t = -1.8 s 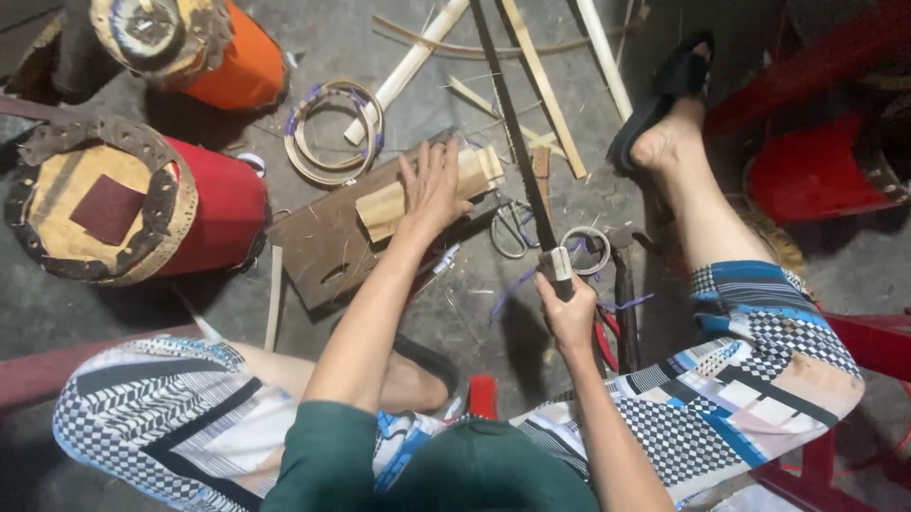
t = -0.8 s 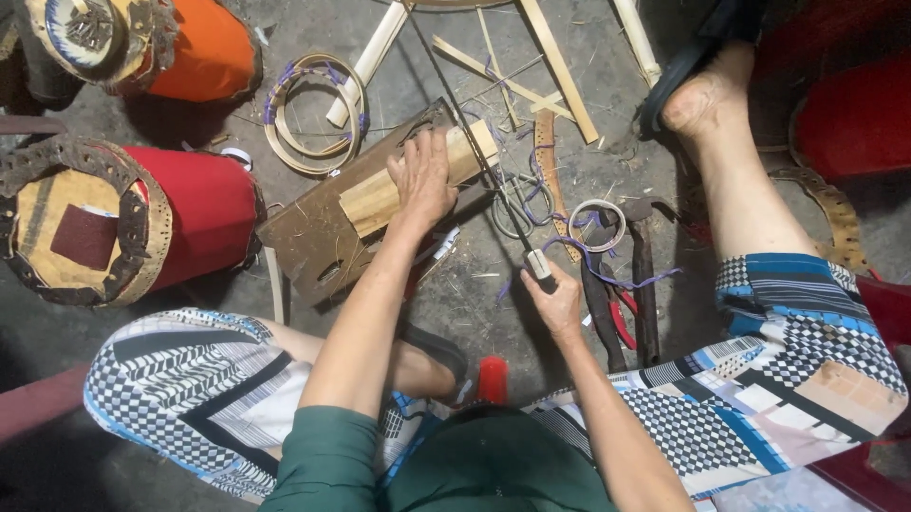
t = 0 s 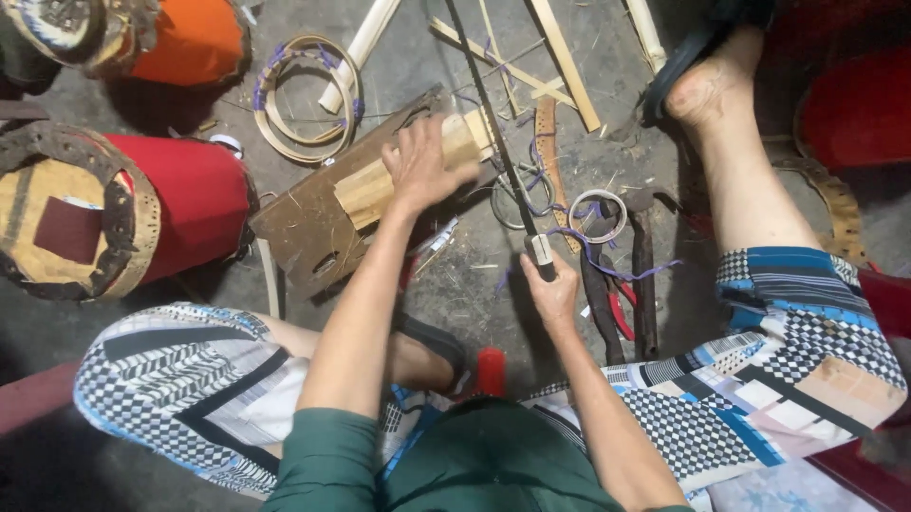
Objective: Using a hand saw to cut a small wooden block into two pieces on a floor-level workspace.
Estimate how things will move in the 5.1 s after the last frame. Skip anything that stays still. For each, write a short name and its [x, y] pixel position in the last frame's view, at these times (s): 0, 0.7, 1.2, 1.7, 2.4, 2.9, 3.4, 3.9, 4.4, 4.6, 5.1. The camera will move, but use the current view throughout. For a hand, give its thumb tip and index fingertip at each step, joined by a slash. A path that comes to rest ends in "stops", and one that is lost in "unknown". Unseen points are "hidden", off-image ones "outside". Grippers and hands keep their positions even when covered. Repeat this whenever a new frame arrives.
hand saw: [501, 149] [481, 158] [482, 165] [480, 160] [482, 164] [476, 144] [478, 153] [485, 172] [483, 163] [482, 164] [482, 155]
left hand: [480, 179]/[446, 121] [445, 122]/[438, 133] [448, 119]/[440, 132] [451, 122]/[442, 135] [452, 122]/[444, 132] [453, 122]/[446, 132] [455, 123]/[447, 132] [449, 118]/[441, 117] [447, 115]/[441, 119] [451, 117]/[441, 121] [475, 128]/[436, 87]
right hand: [519, 258]/[528, 254] [518, 270]/[530, 255] [519, 285]/[528, 271] [510, 283]/[520, 270] [511, 290]/[519, 279] [504, 256]/[511, 244] [502, 272]/[512, 259] [515, 296]/[517, 283] [513, 290]/[528, 265] [509, 285]/[512, 271] [512, 281]/[515, 266]

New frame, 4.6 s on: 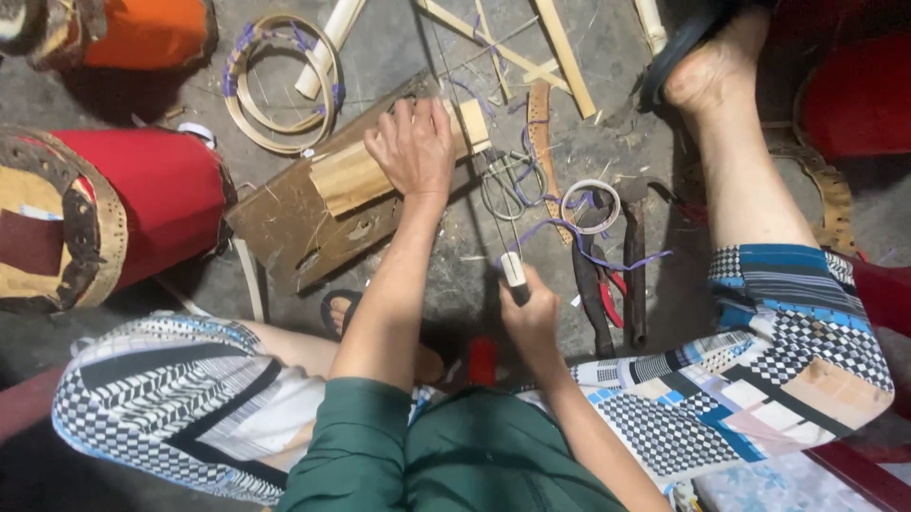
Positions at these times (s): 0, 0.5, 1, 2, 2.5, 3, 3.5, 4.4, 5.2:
wide brownish wooden slat: [380, 164] [384, 167] [383, 152] [363, 182] [344, 176] [263, 238] [268, 274] stops
pale tapered wooden slat: hidden hidden hidden hidden [345, 298] [345, 298] [370, 185] [263, 227] [263, 227]
yellow wooden slat: [474, 121] [474, 121] [474, 121] [474, 121] [474, 121] [474, 121] [418, 139] [399, 152] [399, 151]
left hand: [437, 107]/[427, 109] [463, 120]/[421, 73] [421, 175]/[405, 109] [393, 182]/[385, 134] [374, 185]/[326, 138] [308, 227]/[233, 207] [426, 150]/[410, 127] [429, 133]/[417, 130] [418, 109]/[416, 115]

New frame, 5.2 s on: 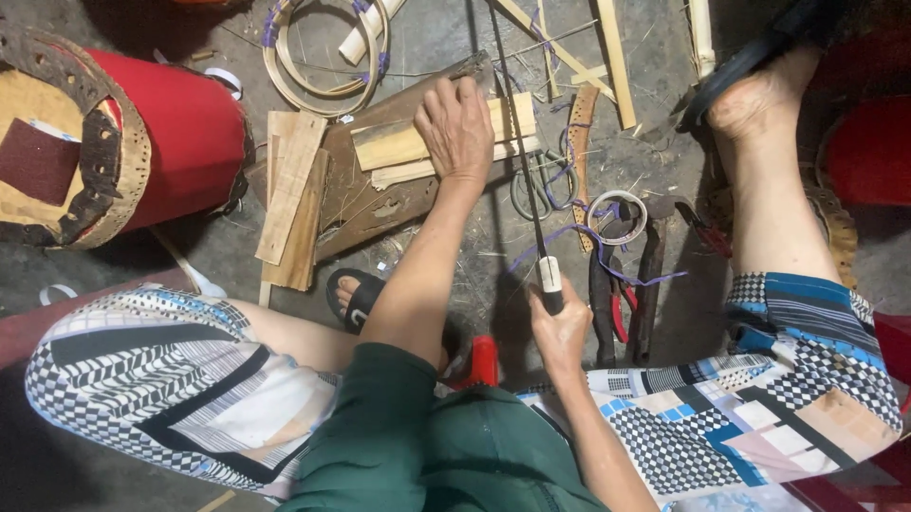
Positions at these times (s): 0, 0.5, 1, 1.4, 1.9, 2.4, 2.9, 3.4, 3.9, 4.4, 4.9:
narrow pale wooden strip: [453, 162] [453, 162] [453, 162] [453, 162] [475, 320] stops
left hand: [473, 93]/[469, 99] [467, 102]/[470, 96] [468, 95]/[469, 94] [464, 170]/[472, 155] [497, 191]/[484, 178] [487, 98]/[473, 96] [469, 85]/[466, 87] [474, 85]/[468, 91] [468, 88]/[467, 92] [469, 82]/[466, 84] [481, 205]/[499, 150]
right hand: [529, 287]/[541, 272] [535, 297]/[541, 289] [534, 295]/[537, 289] [536, 296]/[543, 294] [539, 295]/[546, 290] [532, 285]/[542, 272] [533, 283]/[560, 261] [545, 287]/[551, 275] [547, 283]/[550, 272] [539, 271]/[542, 262] [539, 277]/[549, 261]

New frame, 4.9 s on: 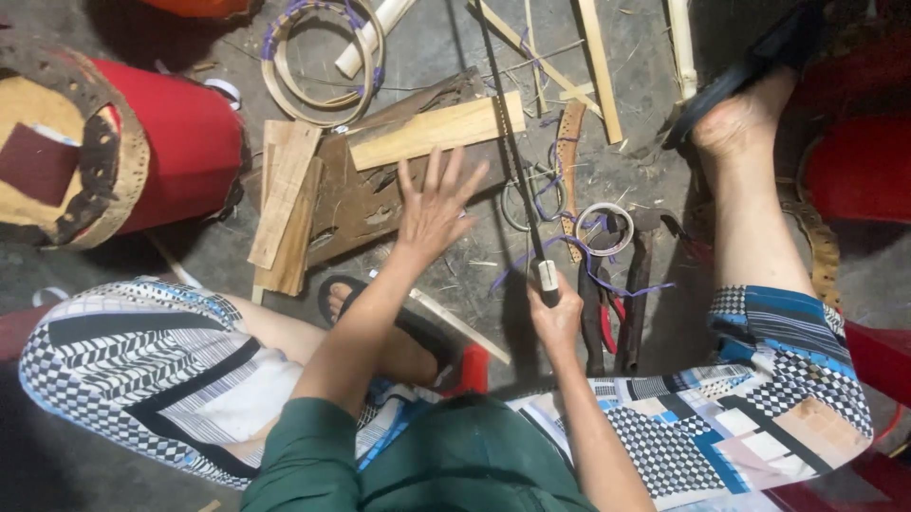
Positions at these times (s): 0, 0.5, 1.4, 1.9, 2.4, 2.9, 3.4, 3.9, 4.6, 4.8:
hand saw: [517, 164] [509, 173] [509, 169] [518, 162] [525, 181] [514, 182] [512, 180] [513, 177] [508, 161] [514, 174]
yellow wooden slat: [437, 131] [437, 131] [433, 153] stops
left hand: [472, 217]/[487, 164] [433, 214]/[462, 191] [464, 120]/[461, 110] [463, 115]/[462, 111] [467, 111]/[456, 113] [472, 106]/[456, 113] [469, 110]/[457, 111] stops
right hand: [527, 287]/[537, 272] [526, 303]/[534, 288] [524, 290]/[527, 283] [524, 275]/[526, 272] [530, 302]/[535, 290] [524, 303]/[528, 295] [522, 300]/[525, 298] [522, 296]/[526, 288] [514, 284]/[523, 269] [515, 291]/[522, 286]

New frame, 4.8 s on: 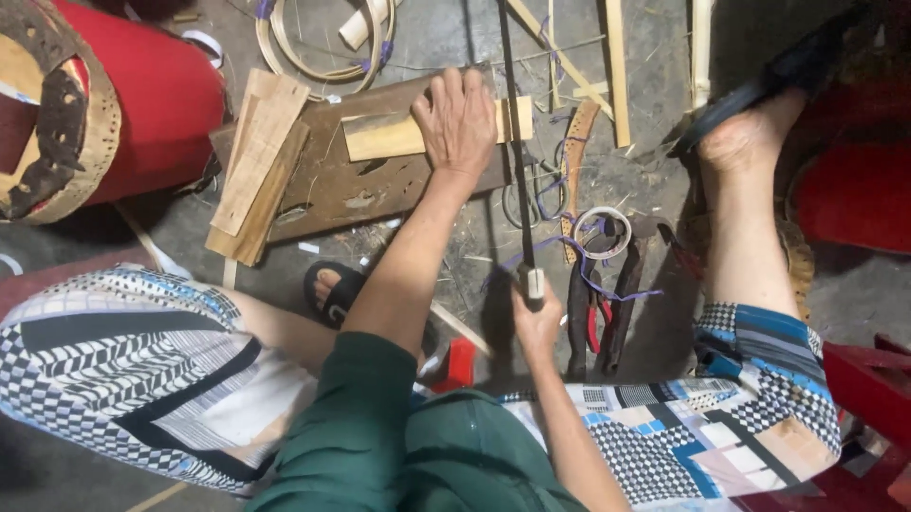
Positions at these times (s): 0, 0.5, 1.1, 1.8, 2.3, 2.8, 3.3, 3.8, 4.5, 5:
hand saw: [520, 164] [515, 150] [519, 172] [513, 142] [514, 162] [517, 151] [517, 126] [518, 139] [519, 152] [519, 157]
right hand: [511, 285]/[518, 280] [507, 264]/[509, 254] [515, 296]/[523, 286] [507, 277]/[516, 266] [512, 300]/[524, 287] [508, 285]/[517, 276] [503, 253]/[514, 244] [509, 266]/[514, 260] stops

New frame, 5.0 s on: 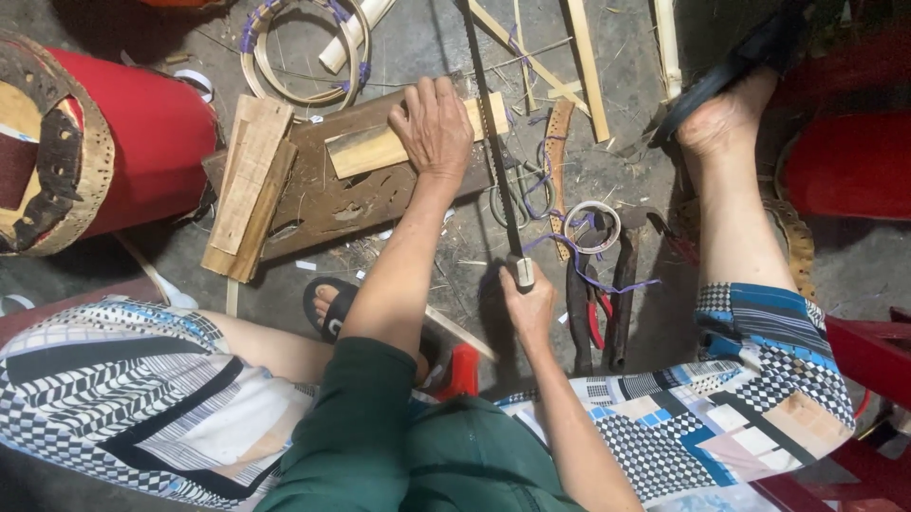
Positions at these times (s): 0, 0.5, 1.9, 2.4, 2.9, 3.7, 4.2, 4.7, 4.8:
hand saw: [498, 159] [497, 159] [501, 179] [497, 159] [493, 146] [493, 153] [500, 178] [494, 145] [496, 152]
right hand: [504, 271]/[508, 264] [504, 265]/[509, 259] [509, 297]/[513, 291] [507, 272]/[511, 279] [500, 261]/[506, 251] [502, 266]/[507, 261] [507, 296]/[514, 288] [495, 256]/[500, 263] [497, 268]/[503, 265]

